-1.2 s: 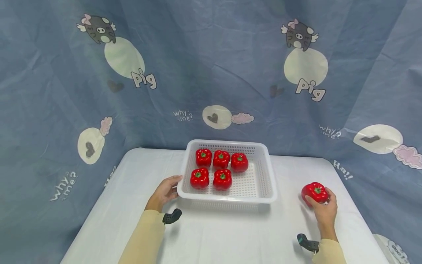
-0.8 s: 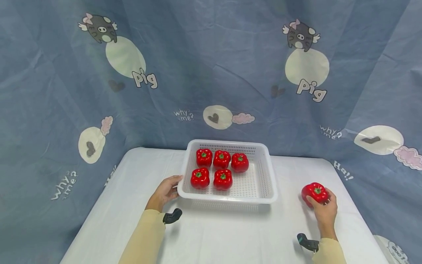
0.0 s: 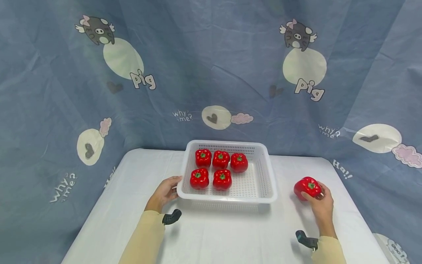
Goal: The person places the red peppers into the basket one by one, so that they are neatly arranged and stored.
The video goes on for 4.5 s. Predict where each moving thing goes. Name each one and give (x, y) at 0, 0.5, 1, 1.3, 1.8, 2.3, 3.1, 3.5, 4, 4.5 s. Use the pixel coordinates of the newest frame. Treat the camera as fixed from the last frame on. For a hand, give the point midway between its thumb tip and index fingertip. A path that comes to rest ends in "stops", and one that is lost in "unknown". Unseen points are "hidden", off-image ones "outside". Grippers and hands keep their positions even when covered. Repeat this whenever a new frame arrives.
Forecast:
red bell pepper: (307, 188) (302, 181) (297, 177) (292, 174) (283, 169) (271, 167) (253, 169) (248, 171) (245, 177) (244, 179)
right hand: (305, 185) (299, 179) (293, 174) (289, 171) (279, 166) (267, 165) (247, 165) (242, 168) (239, 174) (239, 177)

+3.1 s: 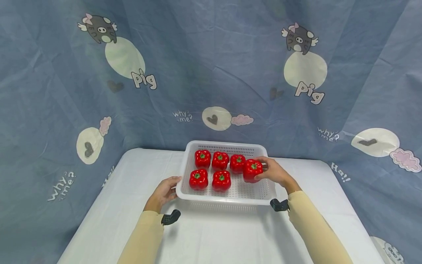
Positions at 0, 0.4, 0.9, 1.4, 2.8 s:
red bell pepper: (253, 171) (248, 173) (244, 178) stops
right hand: (247, 167) (241, 170) (238, 176) stops

